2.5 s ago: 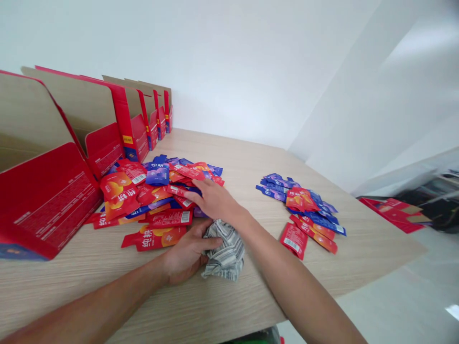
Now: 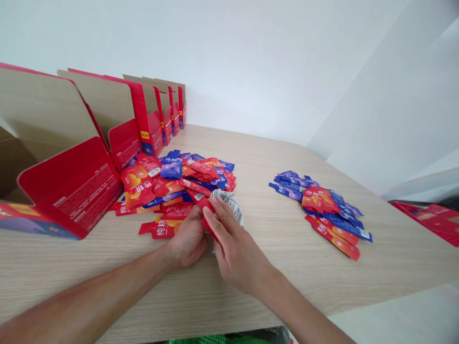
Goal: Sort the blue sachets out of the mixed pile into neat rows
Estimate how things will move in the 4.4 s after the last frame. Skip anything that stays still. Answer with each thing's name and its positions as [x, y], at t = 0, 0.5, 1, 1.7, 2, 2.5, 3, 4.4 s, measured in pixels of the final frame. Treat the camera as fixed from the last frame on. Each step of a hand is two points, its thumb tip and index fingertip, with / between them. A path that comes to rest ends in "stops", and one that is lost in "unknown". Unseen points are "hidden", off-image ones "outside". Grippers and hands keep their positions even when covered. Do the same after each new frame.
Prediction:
gray striped cloth: [227, 212] [230, 234] [233, 260] [240, 240] [236, 238] [224, 239] [231, 242] [231, 251]
red sachet: [207, 213] [156, 213] [168, 219] stops
red sachet: [336, 239] [336, 239] [336, 239] [282, 229] [281, 222] [228, 211] [241, 217] [149, 220]
right hand: [218, 238]/[206, 204] [163, 217]/[148, 212] [187, 213]/[188, 202] [284, 234]/[282, 224] [287, 230]/[275, 223] [222, 231]/[227, 199] [250, 210]/[244, 192] [171, 222]/[168, 215]

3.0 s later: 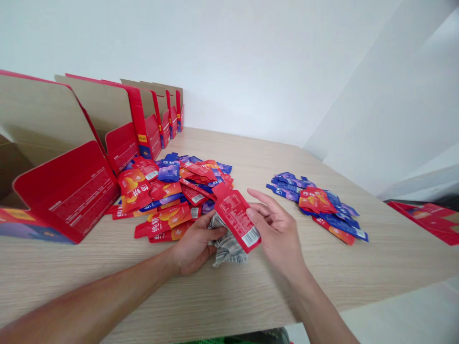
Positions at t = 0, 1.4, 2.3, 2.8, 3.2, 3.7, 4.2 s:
gray striped cloth: [227, 245] [228, 253] [236, 240] [235, 241] [234, 241] [231, 239] [225, 244]
red sachet: [237, 219] [145, 224] stops
red sachet: [317, 201] [317, 201] [290, 195] [253, 218] [257, 211] [245, 209] [227, 240]
red sachet: hidden hidden [287, 199] [264, 208] [279, 216] stops
red sachet: hidden hidden [298, 190] [273, 201] stops
left hand: [233, 231]/[232, 215] [225, 230]/[224, 215] [240, 237]/[237, 221] [240, 239]/[236, 222] [240, 238]/[236, 221] [236, 237]/[235, 217] [235, 244]/[235, 220]
right hand: [247, 212]/[241, 194] [167, 225]/[164, 218] [279, 200]/[291, 188] [252, 226]/[256, 213] [257, 221]/[254, 206] [240, 219]/[237, 197] [234, 242]/[222, 220]

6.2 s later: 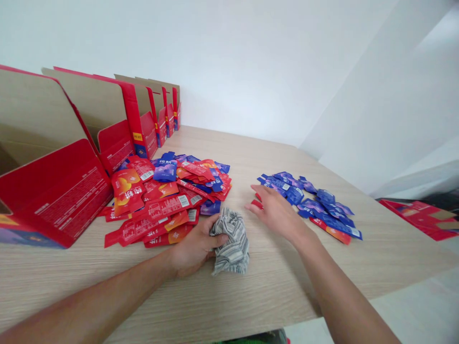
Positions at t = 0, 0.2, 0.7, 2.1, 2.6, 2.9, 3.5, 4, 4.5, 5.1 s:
gray striped cloth: [231, 242] [232, 239] [228, 240] [220, 251] [227, 252] [224, 257] [230, 241] [233, 244] [233, 249] [227, 246]
red sachet: [258, 204] [260, 210] [229, 203] [224, 223] [212, 215] [159, 195] [157, 199] stops
red sachet: [273, 202] [273, 202] [273, 202] [273, 202] [273, 202] [273, 202] [260, 196] [257, 196] [261, 205] [260, 219]
left hand: [236, 241]/[233, 223] [237, 239]/[232, 221] [234, 238]/[231, 218] [234, 241]/[228, 225] [236, 239]/[231, 226] [230, 244]/[229, 227] [237, 239]/[232, 222] [238, 243]/[234, 224] [237, 248]/[234, 230] [227, 234]/[228, 227]
right hand: [245, 206]/[248, 188] [263, 216]/[259, 208] [234, 217]/[228, 197] [219, 237]/[215, 217] [216, 219]/[195, 206] [166, 195]/[156, 186] [250, 196]/[254, 182] [254, 195]/[257, 192] [256, 199]/[261, 199] [253, 208]/[257, 207]

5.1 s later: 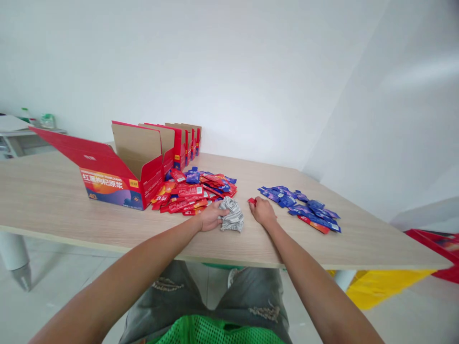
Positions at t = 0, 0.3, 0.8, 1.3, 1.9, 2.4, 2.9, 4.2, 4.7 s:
gray striped cloth: [231, 215] [233, 213] [234, 211] [230, 203] [227, 208] [231, 206] [228, 208] [232, 206] [235, 207]
red sachet: [252, 202] [253, 199] [252, 193] [233, 184] [227, 193] [233, 190] [230, 196] [190, 184] [190, 184]
right hand: [251, 201]/[255, 202] [253, 200]/[255, 199] [252, 196]/[253, 194] [236, 196]/[233, 185] [230, 206]/[226, 190] [235, 195]/[228, 193] [229, 203]/[225, 196] [262, 187]/[264, 183] [303, 189]/[315, 195]

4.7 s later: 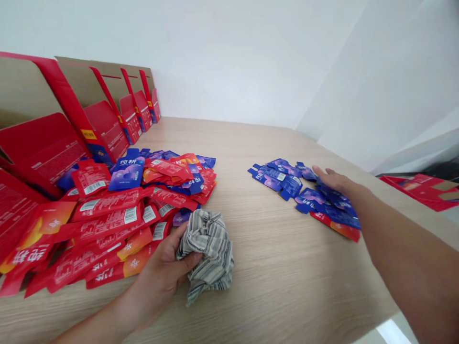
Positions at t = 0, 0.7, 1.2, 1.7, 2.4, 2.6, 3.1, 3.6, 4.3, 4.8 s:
gray striped cloth: [208, 253] [209, 258] [205, 266] [208, 261] [203, 262] [201, 264] [193, 277] [183, 273] [195, 275] [188, 275]
blue sachet: [268, 179] [263, 187] [266, 268] [266, 268] [254, 282] [250, 276] [195, 235] [185, 237] [216, 245] [203, 249]
heap of blue sachets: [308, 191] [296, 192] [305, 212] [301, 212] [295, 212] stops
left hand: [210, 252]/[206, 223] [212, 255]/[211, 225] [210, 268]/[207, 232] [215, 265]/[211, 228] [209, 270]/[203, 231] [205, 270]/[201, 230] [205, 277]/[201, 232] [203, 271]/[199, 229] [206, 275]/[203, 232] [204, 272]/[201, 233]
right hand: [312, 166]/[325, 171] [261, 170]/[269, 166] [268, 187]/[269, 172] unknown

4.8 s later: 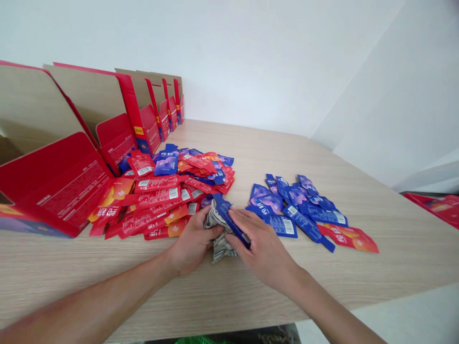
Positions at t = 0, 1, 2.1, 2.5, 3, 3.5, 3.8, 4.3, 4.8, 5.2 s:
gray striped cloth: [221, 234] [223, 229] [227, 227] [216, 238] [226, 237] [222, 233] [227, 230] [224, 238] [228, 228] [228, 228]
blue sachet: [231, 220] [149, 183] stops
blue sachet: [280, 226] [280, 226] [257, 200] [213, 211] [236, 208] [237, 229] [232, 190] [171, 169] [174, 171] [174, 171]
blue sachet: [266, 199] [266, 199] [266, 199] [266, 199] [266, 199] [266, 199] [266, 199] [266, 199] [260, 193] [253, 184]
right hand: [230, 234]/[221, 213] [193, 166]/[192, 154] [263, 210]/[251, 199] [220, 234]/[215, 206] [245, 204]/[237, 190] [234, 233]/[224, 223] [238, 195]/[223, 181] [172, 178]/[175, 160] [274, 212]/[252, 200] [265, 195]/[254, 185]

